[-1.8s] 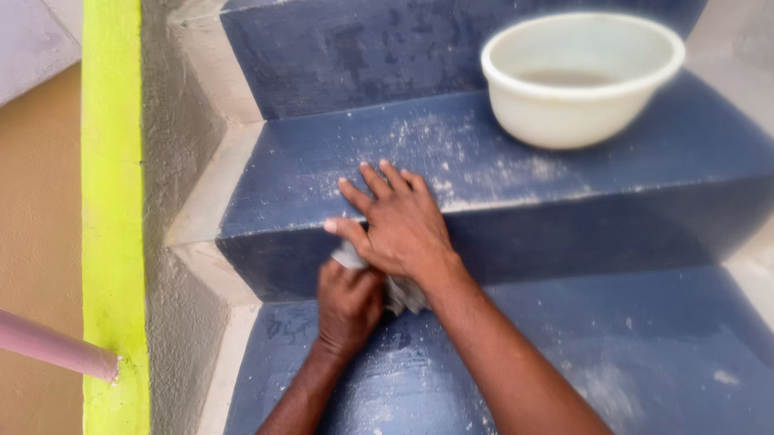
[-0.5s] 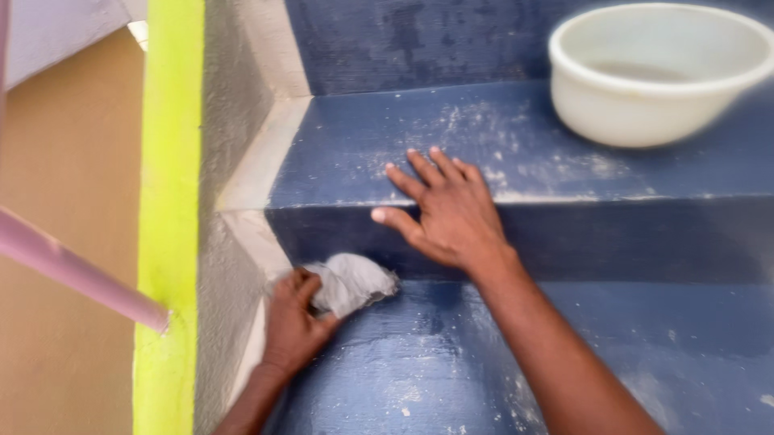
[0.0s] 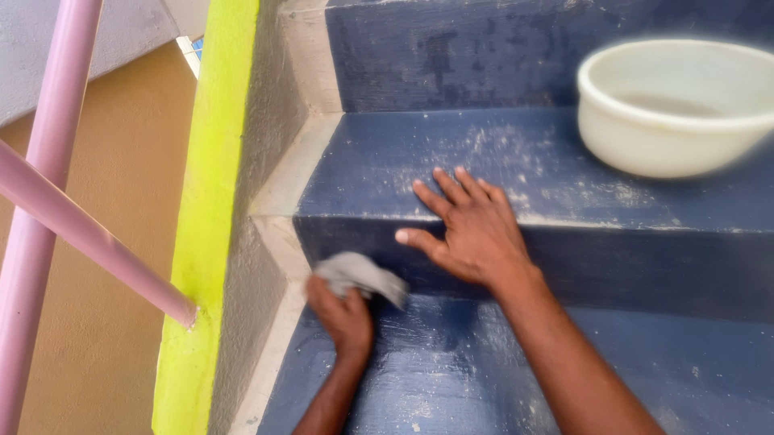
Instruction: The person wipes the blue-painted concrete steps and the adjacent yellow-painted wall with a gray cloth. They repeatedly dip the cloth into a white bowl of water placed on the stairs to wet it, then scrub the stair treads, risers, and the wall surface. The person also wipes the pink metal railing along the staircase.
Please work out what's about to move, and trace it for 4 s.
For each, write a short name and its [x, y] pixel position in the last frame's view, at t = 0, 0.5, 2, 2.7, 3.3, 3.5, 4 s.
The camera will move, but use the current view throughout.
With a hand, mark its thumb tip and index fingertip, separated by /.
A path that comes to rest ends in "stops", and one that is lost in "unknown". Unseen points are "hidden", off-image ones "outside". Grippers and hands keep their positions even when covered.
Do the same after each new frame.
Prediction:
gray cloth: [357, 277] [294, 219] [287, 249] [312, 266] [324, 279] [293, 235] [296, 242]
left hand: [348, 282]/[319, 267] [297, 239]/[278, 222] [321, 239]/[280, 234] [324, 254]/[286, 247] [335, 269]/[312, 266] [299, 228]/[272, 221] [312, 239]/[290, 239]
right hand: [401, 237]/[420, 185] [398, 248]/[420, 187] [371, 260]/[388, 186] [376, 262]/[391, 190] [379, 266]/[391, 190] [376, 261]/[390, 186] [394, 259]/[391, 188]

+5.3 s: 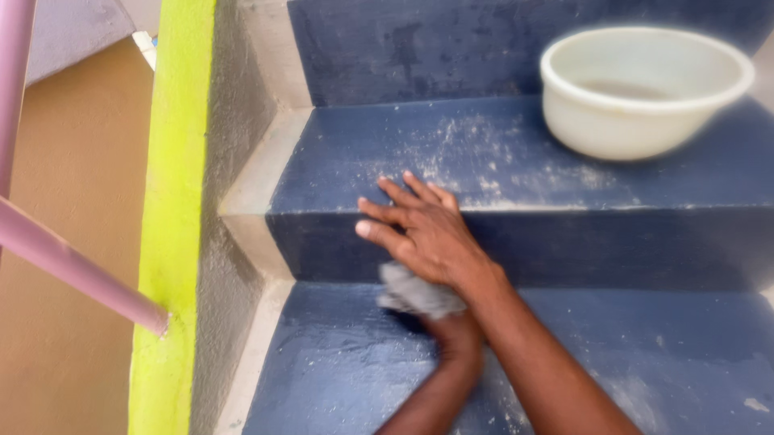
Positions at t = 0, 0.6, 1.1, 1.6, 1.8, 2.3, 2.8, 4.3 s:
gray cloth: [417, 291] [362, 286] [321, 282] [429, 315] [502, 306] [583, 234] [609, 260] outside
left hand: [375, 249]/[355, 234] [360, 272]/[344, 262] [372, 263]/[361, 254] [446, 295]/[441, 275] [509, 318]/[512, 291] [536, 206]/[544, 202] [550, 213]/[579, 191] outside
right hand: [361, 231]/[364, 210] [355, 245]/[362, 210] [355, 253]/[364, 210] [401, 305]/[399, 261] [486, 308]/[509, 262] [525, 244]/[561, 210] [585, 267]/[604, 225] outside

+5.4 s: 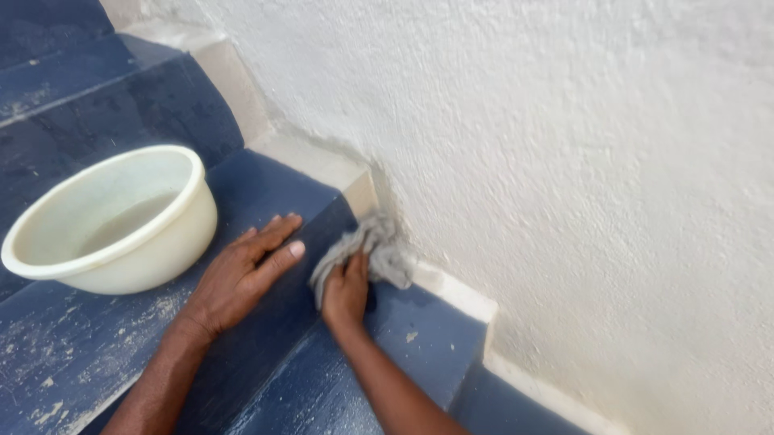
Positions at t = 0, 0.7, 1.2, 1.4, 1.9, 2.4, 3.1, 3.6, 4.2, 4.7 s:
gray cloth: [366, 253] [315, 178] [311, 239] [356, 260] [368, 245] [361, 259] [371, 264] [338, 328] [358, 288] [332, 257]
left hand: [300, 250]/[296, 222] [273, 229]/[253, 201] [265, 226]/[273, 212] [283, 241]/[283, 223] [287, 238]/[282, 221] [301, 262]/[292, 235] [309, 265]/[296, 230] [302, 258]/[293, 227] [270, 246]/[284, 238] [263, 237]/[285, 233]
right hand: [342, 246]/[365, 223] [302, 182]/[293, 178] [326, 238]/[336, 211] [330, 256]/[347, 243] [337, 260]/[350, 246] [335, 262]/[340, 253] [347, 301]/[351, 271] [330, 358]/[311, 340] [341, 321]/[335, 300] [325, 272]/[305, 234]

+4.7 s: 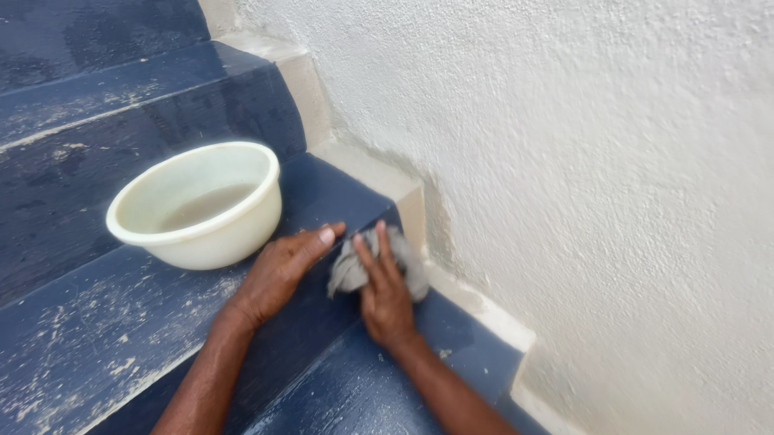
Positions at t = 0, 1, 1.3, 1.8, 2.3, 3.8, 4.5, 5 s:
gray cloth: [377, 262] [410, 290] [302, 353] [274, 419] [276, 409] outside outside outside
left hand: [324, 234]/[337, 233] [291, 304]/[300, 268] [265, 294]/[282, 276] [259, 318]/[263, 288] [230, 311]/[256, 296] outside outside outside
right hand: [368, 275]/[355, 236] [381, 267]/[376, 265] [256, 400]/[285, 343] [286, 431]/[270, 421] [284, 410]/[281, 392] outside outside outside

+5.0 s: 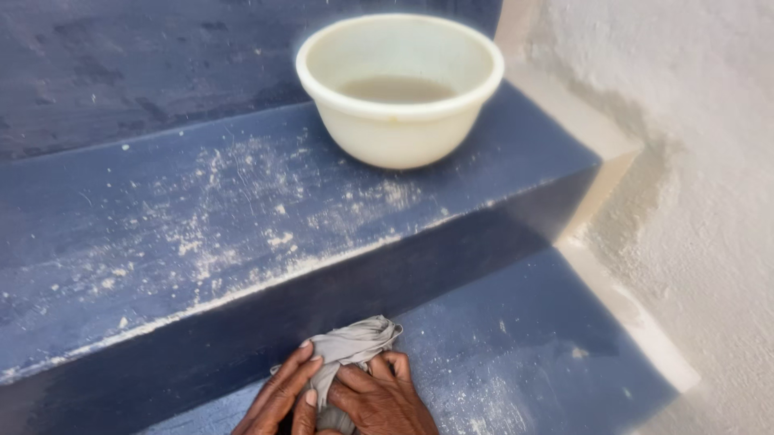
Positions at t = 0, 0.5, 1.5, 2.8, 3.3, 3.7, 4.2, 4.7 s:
gray cloth: [347, 353] [337, 349] [346, 357] [41, 276] [66, 270] [114, 256] outside outside
left hand: [312, 387]/[319, 358] [306, 400]/[299, 366] outside/[278, 403] outside outside outside/[133, 421] outside outside
right hand: [311, 429]/[321, 384] [323, 420]/[316, 376] [338, 434]/[337, 396] [55, 351]/outside [98, 340]/outside [143, 314]/[32, 337] outside outside

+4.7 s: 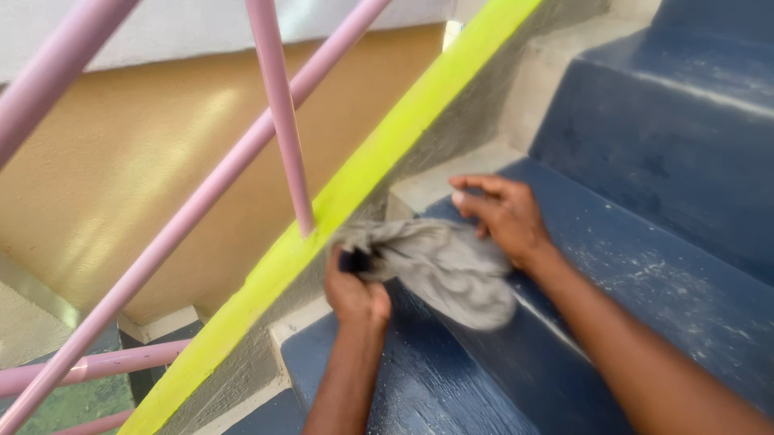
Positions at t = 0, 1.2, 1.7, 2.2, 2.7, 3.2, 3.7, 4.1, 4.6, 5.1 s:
gray cloth: [426, 266] [404, 228] [405, 279] [414, 301] [399, 288] [415, 302] [398, 300] [382, 266] [382, 213] [391, 157]
left hand: [331, 246]/[337, 239] [390, 224]/[386, 206] [397, 283]/[389, 255] [410, 307]/[408, 284] [390, 306]/[395, 285] [403, 315]/[414, 293] [373, 299]/[389, 280] [369, 254]/[387, 249] [346, 229]/[347, 202] [297, 228]/[304, 221]
right hand: [457, 202]/[453, 183] [430, 264]/[427, 210] [427, 267]/[422, 208] [426, 267]/[421, 207] [425, 268]/[421, 208] [428, 265]/[423, 205] [422, 263]/[419, 205] [376, 293]/[403, 234] [369, 225]/[399, 204] [389, 189]/[387, 157]

